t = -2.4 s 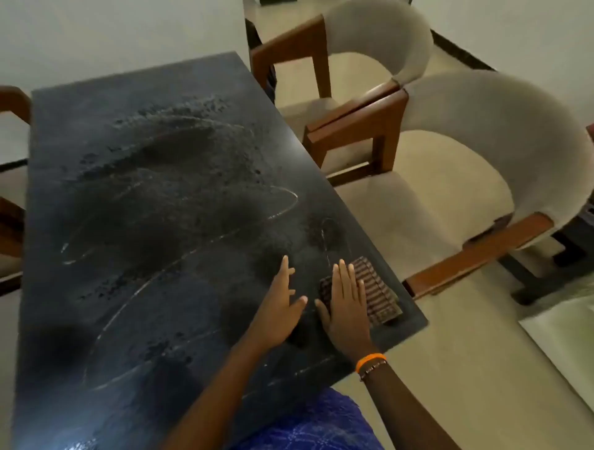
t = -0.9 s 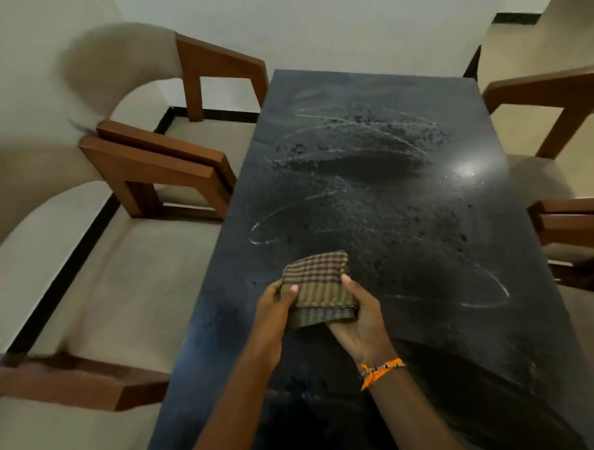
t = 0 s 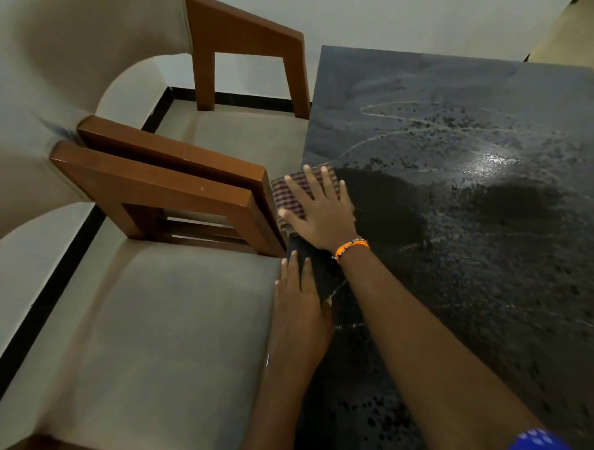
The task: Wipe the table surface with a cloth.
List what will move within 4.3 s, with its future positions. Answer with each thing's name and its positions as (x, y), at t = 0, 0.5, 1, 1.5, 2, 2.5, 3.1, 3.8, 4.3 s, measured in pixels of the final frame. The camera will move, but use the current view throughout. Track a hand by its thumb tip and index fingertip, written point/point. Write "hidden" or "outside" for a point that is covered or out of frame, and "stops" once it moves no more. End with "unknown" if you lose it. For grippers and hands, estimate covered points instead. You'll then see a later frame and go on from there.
striped checkered cloth: (304, 198) (480, 205) (320, 198) (526, 223) (495, 235) outside outside outside outside
left hand: (329, 287)/(302, 247) (358, 288)/(325, 241) (360, 290)/(328, 239) (365, 282)/(333, 238) (482, 298)/(464, 248) (541, 327)/(514, 262) (572, 332)/(556, 268) (569, 336)/(549, 271) (523, 316)/(512, 264)
right hand: (284, 213)/(290, 177) (458, 204)/(481, 182) (296, 218)/(292, 182) (489, 219)/(515, 194) (465, 251)/(470, 214) outside (567, 216)/(576, 184) outside (565, 283)/(589, 251)

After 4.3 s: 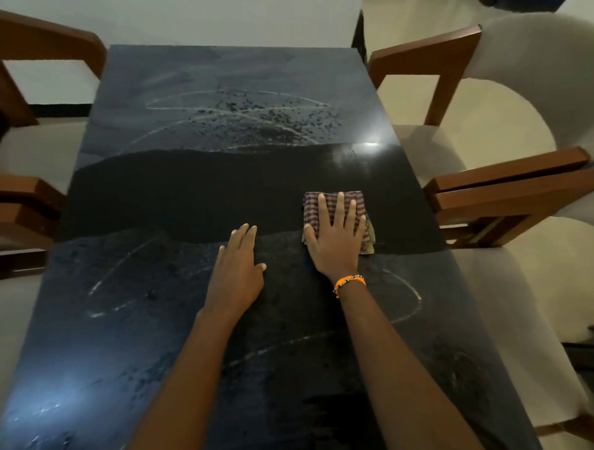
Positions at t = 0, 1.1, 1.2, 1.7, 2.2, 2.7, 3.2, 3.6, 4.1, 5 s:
striped checkered cloth: (337, 222) (69, 236) (67, 252) (244, 241) (50, 307) (221, 271) (95, 328) (336, 280) (316, 257) (434, 238)
left hand: (262, 260)/(250, 219) (16, 324)/(9, 288) (16, 326)/(10, 289) (29, 350)/(20, 306) outside (3, 387)/(5, 339) (37, 381)/(26, 340) (224, 346)/(208, 300) (257, 356)/(232, 303) (392, 344)/(367, 287)
right hand: (308, 225)/(322, 196) (43, 262)/(37, 225) (40, 282)/(35, 243) (217, 254)/(231, 219) (9, 344)/(10, 296) (188, 286)/(210, 246) (66, 370)/(61, 321) (311, 296)/(319, 256) (286, 267)/(300, 230) (416, 241)/(428, 213)

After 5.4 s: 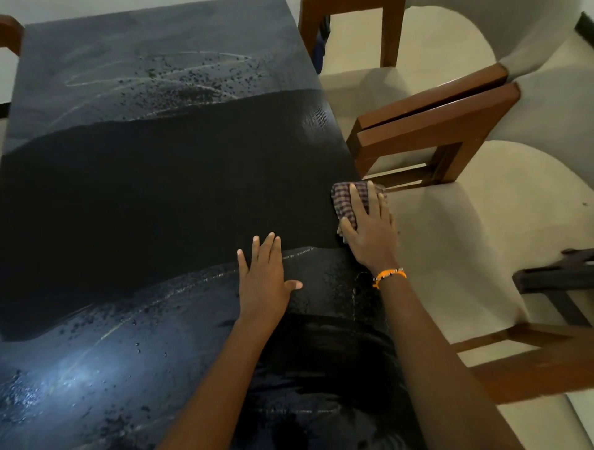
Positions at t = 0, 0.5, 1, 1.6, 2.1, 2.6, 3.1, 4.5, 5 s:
striped checkered cloth: (360, 211) (345, 239) (155, 269) (8, 264) outside (123, 313) outside (222, 333) (325, 307)
left hand: (299, 274)/(273, 229) (277, 280)/(265, 241) (89, 325)/(76, 286) outside outside outside outside (126, 419)/(111, 376) (217, 408)/(194, 356)
right hand: (344, 217)/(355, 186) (316, 248)/(332, 213) (123, 290)/(131, 247) outside outside (98, 335)/(115, 288) outside (203, 359)/(203, 313) (288, 308)/(310, 274)

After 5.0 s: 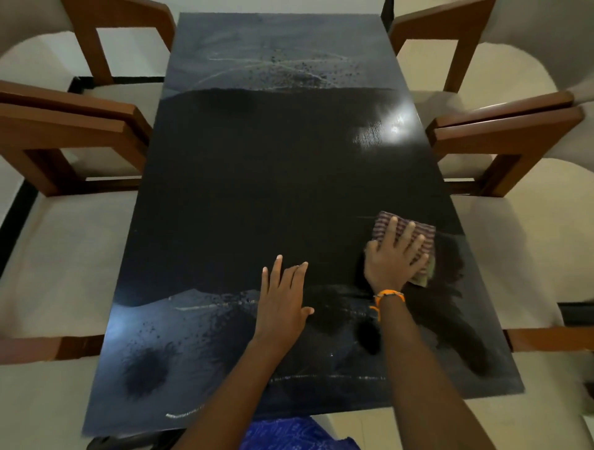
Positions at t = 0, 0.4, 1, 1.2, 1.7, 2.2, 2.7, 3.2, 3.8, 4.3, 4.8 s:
striped checkered cloth: (404, 247) (393, 232) (451, 226) (464, 260) (471, 296) (319, 270) (175, 278) (169, 221) (138, 332) (280, 298) (120, 364)
left hand: (313, 301)/(304, 256) (362, 290)/(357, 249) (397, 304)/(398, 261) (396, 303)/(397, 261) (395, 313)/(390, 267) (263, 302)/(251, 265) (111, 317)/(101, 292) (95, 337)/(113, 311) (100, 347)/(111, 347) (105, 344)/(119, 340) (96, 392)/(103, 390)
right hand: (371, 244)/(394, 220) (371, 243)/(379, 212) (430, 225)/(445, 201) (441, 262)/(458, 236) (434, 285)/(459, 259) (285, 276)/(301, 242) (146, 305)/(143, 268) (147, 239)/(139, 208) (116, 363)/(105, 323) (252, 301)/(268, 267) (88, 405)/(80, 361)

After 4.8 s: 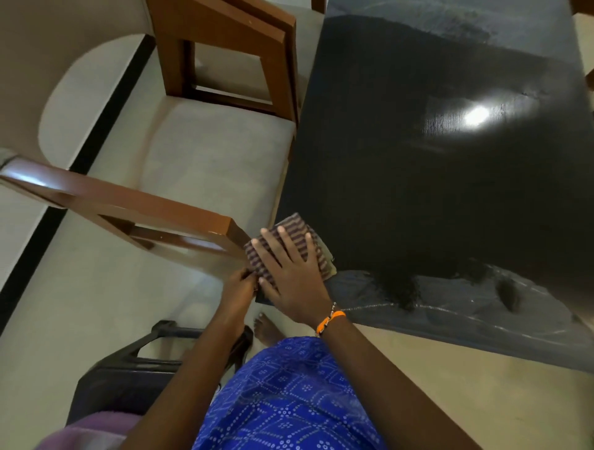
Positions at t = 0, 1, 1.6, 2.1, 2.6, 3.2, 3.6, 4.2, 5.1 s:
striped checkered cloth: (289, 252) (311, 273) (388, 306) (520, 344) (421, 319) outside (452, 303) outside outside
left hand: (255, 270)/(267, 270) (251, 304)/(259, 284) (300, 330)/(313, 320) (365, 342)/(374, 331) (383, 339)/(393, 322) (431, 336)/(444, 313) (410, 291)/(420, 263) (443, 277)/(453, 264) (472, 253)/(487, 236)
right hand: (261, 277)/(256, 240) (281, 287)/(290, 246) (366, 334)/(355, 293) (489, 346)/(497, 309) (389, 332)/(393, 297) (570, 347)/(588, 323) (415, 306)/(424, 275) (589, 309)/outside (574, 274)/(590, 250)

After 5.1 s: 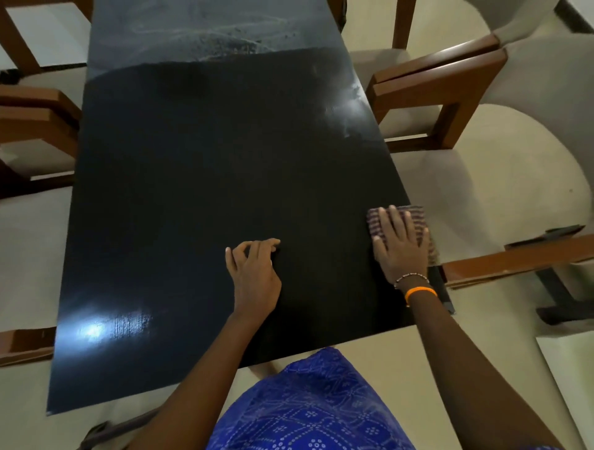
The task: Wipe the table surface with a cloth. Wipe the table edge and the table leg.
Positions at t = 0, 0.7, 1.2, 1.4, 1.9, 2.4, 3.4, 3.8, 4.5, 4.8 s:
striped checkered cloth: (401, 236) (350, 205) (366, 140) (360, 105) (347, 69) (371, 129) (443, 318) (454, 335) (323, 361) (221, 388)
left hand: (265, 265)/(275, 242) (283, 223)/(293, 211) (333, 179)/(343, 174) (338, 160)/(344, 154) (331, 154)/(334, 141) (349, 170)/(357, 167) (354, 335)/(369, 337) (344, 355)/(354, 353) (228, 395)/(211, 378) (136, 424)/(129, 404)
right hand: (376, 238)/(382, 211) (329, 223)/(322, 194) (348, 151)/(345, 127) (347, 111)/(344, 91) (337, 74)/(336, 54) (357, 138)/(357, 113) (427, 331)/(438, 301) (466, 333)/(481, 317) (328, 355)/(340, 346) (221, 384)/(243, 365)

